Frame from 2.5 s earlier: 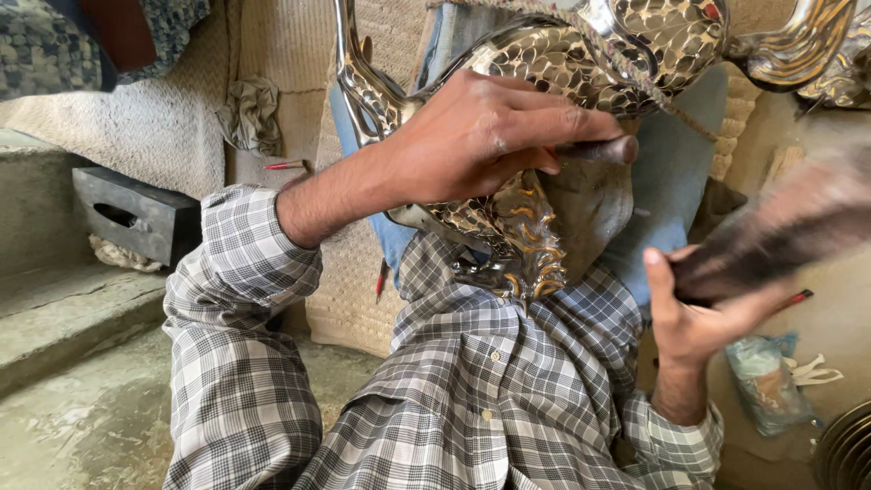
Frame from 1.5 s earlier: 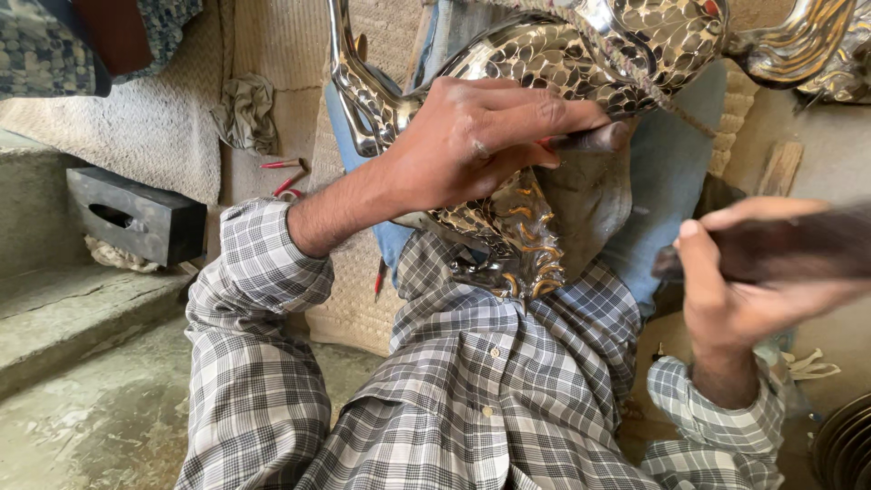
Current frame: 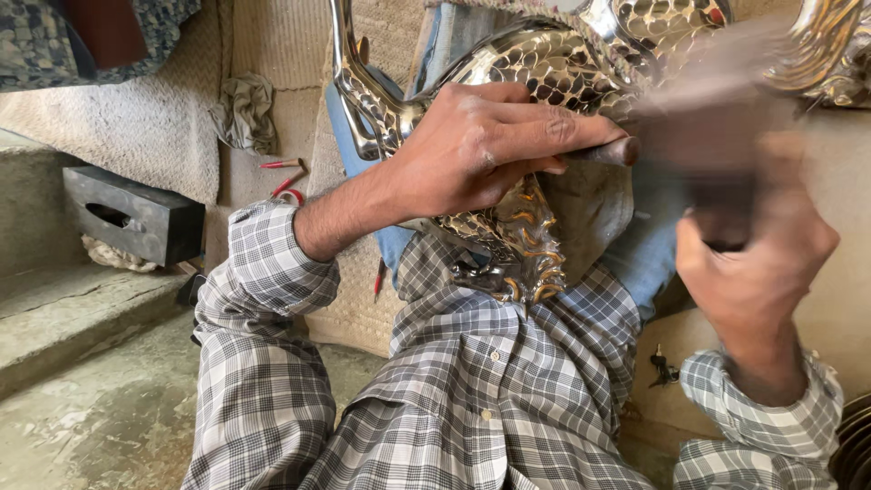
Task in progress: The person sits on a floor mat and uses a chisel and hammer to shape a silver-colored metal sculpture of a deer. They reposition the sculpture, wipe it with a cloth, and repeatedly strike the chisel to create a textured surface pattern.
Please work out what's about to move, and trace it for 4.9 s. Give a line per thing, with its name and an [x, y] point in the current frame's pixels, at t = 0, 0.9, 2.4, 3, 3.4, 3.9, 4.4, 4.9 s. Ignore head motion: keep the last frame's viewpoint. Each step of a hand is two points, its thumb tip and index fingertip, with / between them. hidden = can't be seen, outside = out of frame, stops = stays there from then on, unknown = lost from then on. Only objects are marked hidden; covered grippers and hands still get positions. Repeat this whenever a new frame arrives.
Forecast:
steel chisel: [602, 151] [579, 132] [565, 149] [570, 147] [578, 145] [557, 125] [533, 104] [642, 180]
dark wooden mallet stick: [714, 143] [835, 175] [705, 148] [788, 139] [779, 144] [651, 157] [712, 171] [769, 312]
left hand: [546, 167]/[596, 130] [540, 138]/[582, 117] [536, 147]/[557, 127] [543, 145]/[565, 121] [539, 141]/[571, 123] [536, 137]/[575, 124] [539, 121]/[575, 92] [613, 176]/[691, 157]
right hand: [688, 208]/[790, 156] [733, 219]/[861, 165] [737, 206]/[781, 160] [740, 209]/[790, 144] [741, 213]/[789, 144] [749, 220]/[790, 146] [715, 232]/[781, 187] [663, 271]/[734, 266]

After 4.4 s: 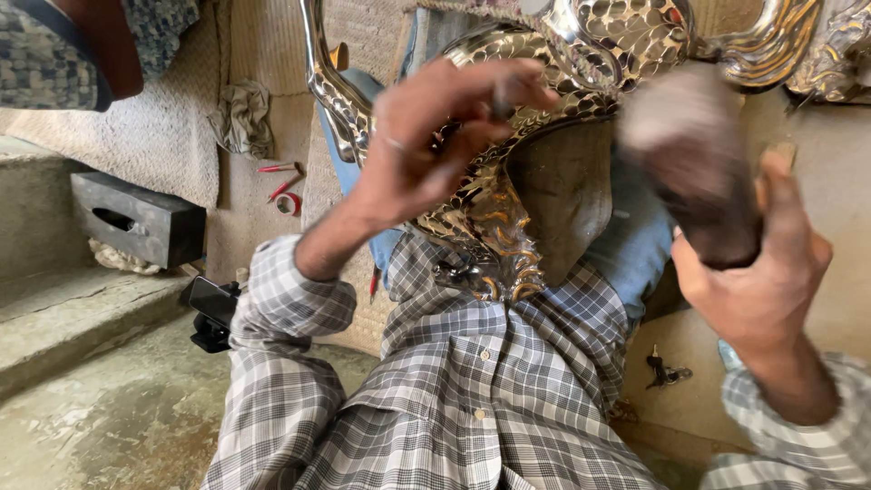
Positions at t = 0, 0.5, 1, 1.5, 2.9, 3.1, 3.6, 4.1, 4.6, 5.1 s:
steel chisel: [501, 99] [615, 174] [483, 106] hidden hidden hidden hidden hidden [500, 112] [458, 112]
dark wooden mallet stick: [694, 163] [760, 306] [809, 173] [622, 124] [634, 59] [599, 98] [586, 99] [615, 90] [644, 39] [707, 119]
left hand: [510, 117]/[540, 86] [587, 171]/[660, 149] [515, 116]/[488, 76] [493, 137]/[476, 125] [488, 137]/[461, 107] [487, 131]/[476, 104] [482, 129]/[468, 121] [493, 129]/[483, 119] [497, 128]/[490, 118] [487, 125]/[472, 82]
right hand: [700, 226]/[762, 179] [653, 266]/[725, 260] [684, 236]/[781, 213] [747, 192]/[806, 119] [787, 166]/[742, 62] [783, 154]/[680, 69] [779, 145]/[698, 42] [785, 121]/outside [778, 126]/outside [720, 179]/[771, 111]

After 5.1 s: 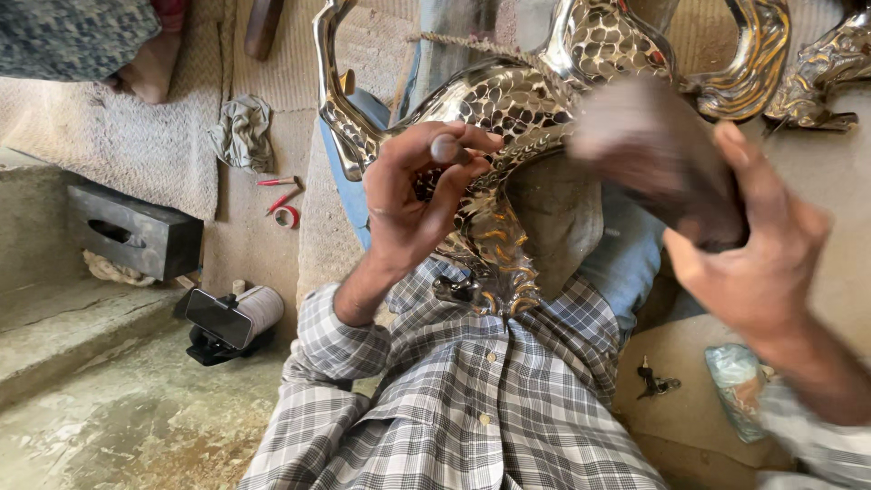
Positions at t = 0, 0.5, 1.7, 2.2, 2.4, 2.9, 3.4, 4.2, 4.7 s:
steel chisel: [445, 151] [508, 150] [528, 153] [533, 151] [535, 150] [536, 149] [537, 148] [523, 152] [524, 146]
dark wooden mallet stick: [664, 161] [759, 152] [638, 131] [593, 139] [660, 118] [577, 138] [729, 107] [604, 122] [739, 104]
left hand: [471, 161]/[456, 127] [507, 168]/[512, 137] [502, 165]/[514, 147] [502, 166]/[518, 143] [506, 169]/[521, 145] [503, 166]/[529, 141] [500, 166]/[525, 131] [500, 169]/[518, 139] [494, 166]/[517, 127]
right hand: [678, 212]/[715, 158] [660, 235]/[746, 188] [670, 208]/[678, 132] [676, 195]/[697, 129] [676, 198]/[722, 118] [680, 186]/[675, 113] [693, 187]/[721, 122] [678, 183]/[708, 108] [666, 193]/[694, 127]

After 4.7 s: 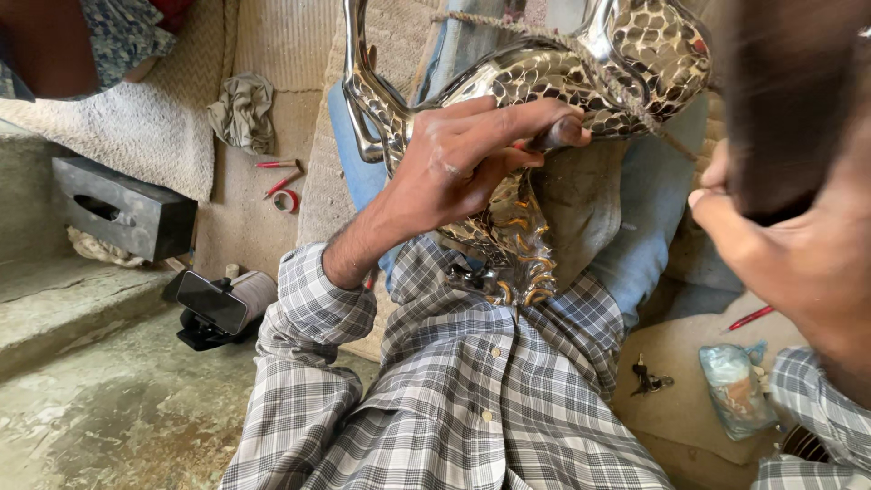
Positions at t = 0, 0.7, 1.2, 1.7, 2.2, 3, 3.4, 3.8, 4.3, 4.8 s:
steel chisel: [558, 133] [558, 139] [560, 143] [561, 147] [552, 127] [569, 156] [560, 156] [548, 158] [570, 163] [551, 150]
dark wooden mallet stick: [789, 102] [768, 106] [630, 124] [697, 125] [670, 172] [772, 135] [666, 142] [647, 156] [774, 143] [684, 168]
left hand: [521, 153]/[556, 112] [532, 160]/[562, 111] [536, 165]/[565, 113] [525, 163]/[561, 119] [533, 158]/[563, 111] [539, 172]/[589, 125] [539, 175]/[591, 129] [540, 172]/[590, 130] [537, 173]/[584, 137] [532, 174]/[569, 128]
right hand: [699, 191]/[740, 123] [720, 190]/[746, 136] [708, 189]/[747, 131] [719, 200]/[771, 130] [717, 216]/[757, 174] [679, 205]/[743, 149] [694, 208]/[761, 141] [691, 210]/[755, 146] [713, 214]/[786, 158] [715, 211]/[775, 170]

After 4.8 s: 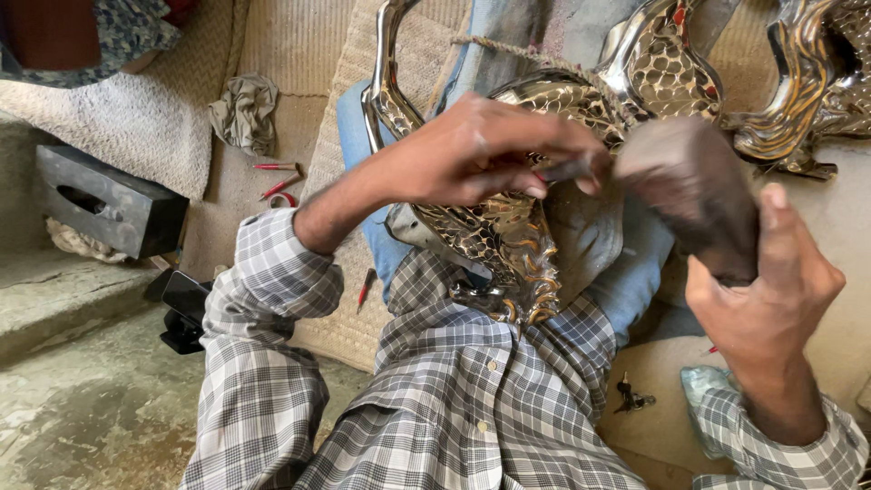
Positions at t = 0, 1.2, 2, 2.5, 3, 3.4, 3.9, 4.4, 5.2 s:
steel chisel: [572, 169] [581, 170] [599, 173] [586, 178] [598, 184] [600, 186] [602, 173] [616, 159] [618, 162]
dark wooden mallet stick: [691, 193] [747, 248] [794, 188] [669, 184] [793, 201] [788, 202] [806, 215] [811, 215] [797, 190]
left hand: [550, 190]/[591, 150] [561, 182]/[607, 139] [564, 191]/[623, 155] [562, 199]/[618, 159] [562, 204]/[621, 159] [562, 206]/[618, 164] [566, 189]/[633, 148] [577, 184]/[640, 136] [575, 183]/[639, 133]
right hand: [715, 234]/[782, 201] [660, 224]/[799, 204] [689, 251]/[793, 217] [688, 242]/[784, 206] [687, 240]/[779, 198] [694, 247]/[779, 203] [712, 252]/[807, 214] [710, 257]/[849, 233] [696, 227]/[823, 168]

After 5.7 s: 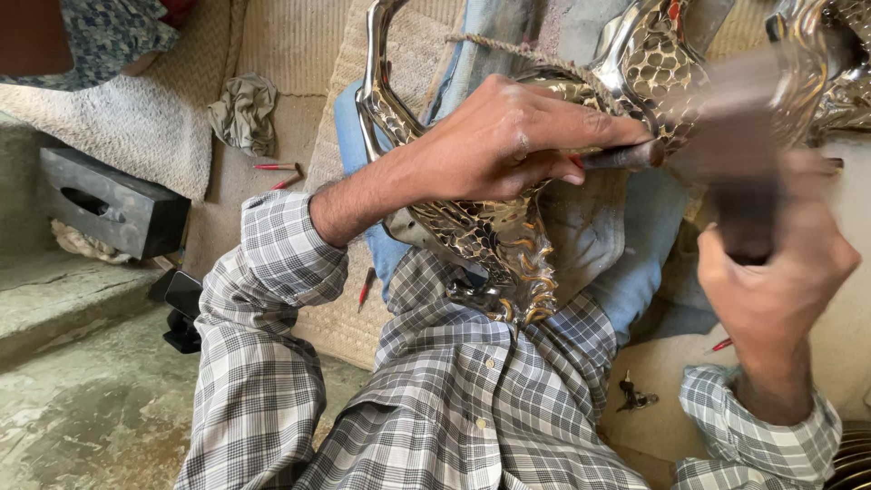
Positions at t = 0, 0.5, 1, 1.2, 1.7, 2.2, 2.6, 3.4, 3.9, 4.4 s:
steel chisel: [621, 157] [620, 161] [620, 165] [622, 168] [496, 169] hidden hidden hidden hidden hidden
dark wooden mallet stick: [742, 152] [788, 159] [803, 182] [805, 190] [679, 149] [598, 157] [591, 168] [591, 155] [596, 156] [598, 151]
left hand: [568, 171]/[634, 125] [573, 172]/[638, 129] [571, 174]/[647, 142] [572, 174]/[647, 143] [520, 170]/[502, 142] [508, 173]/[500, 160] [507, 175]/[500, 161] [511, 179]/[509, 161] [506, 177]/[511, 167] [503, 181]/[510, 164]
right hand: [707, 220]/[801, 166] [707, 230]/[800, 169] [711, 232]/[801, 184] [706, 235]/[799, 178] [718, 202]/[772, 139] [761, 179]/[656, 119] [745, 207]/[644, 126] [748, 209]/[675, 97] stops

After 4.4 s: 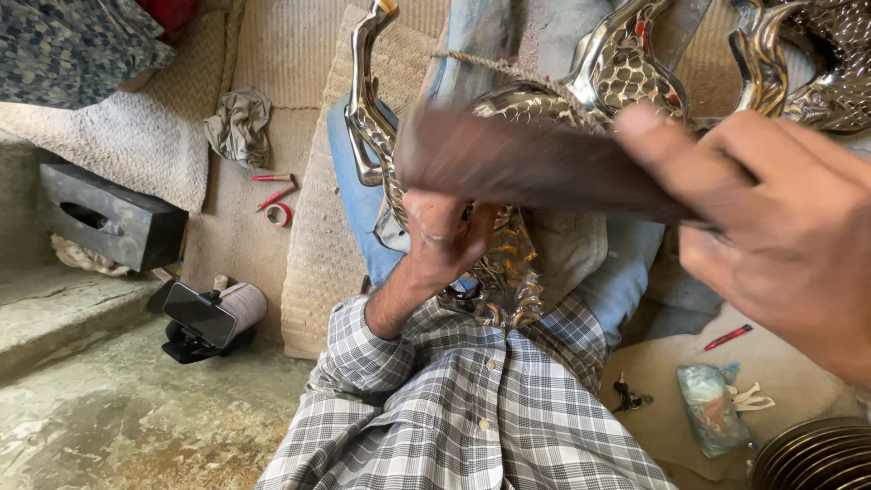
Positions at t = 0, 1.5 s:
left hand: [482, 191]/[487, 175] [491, 177]/[471, 161]
right hand: [700, 216]/[625, 114] [698, 188]/[640, 80]

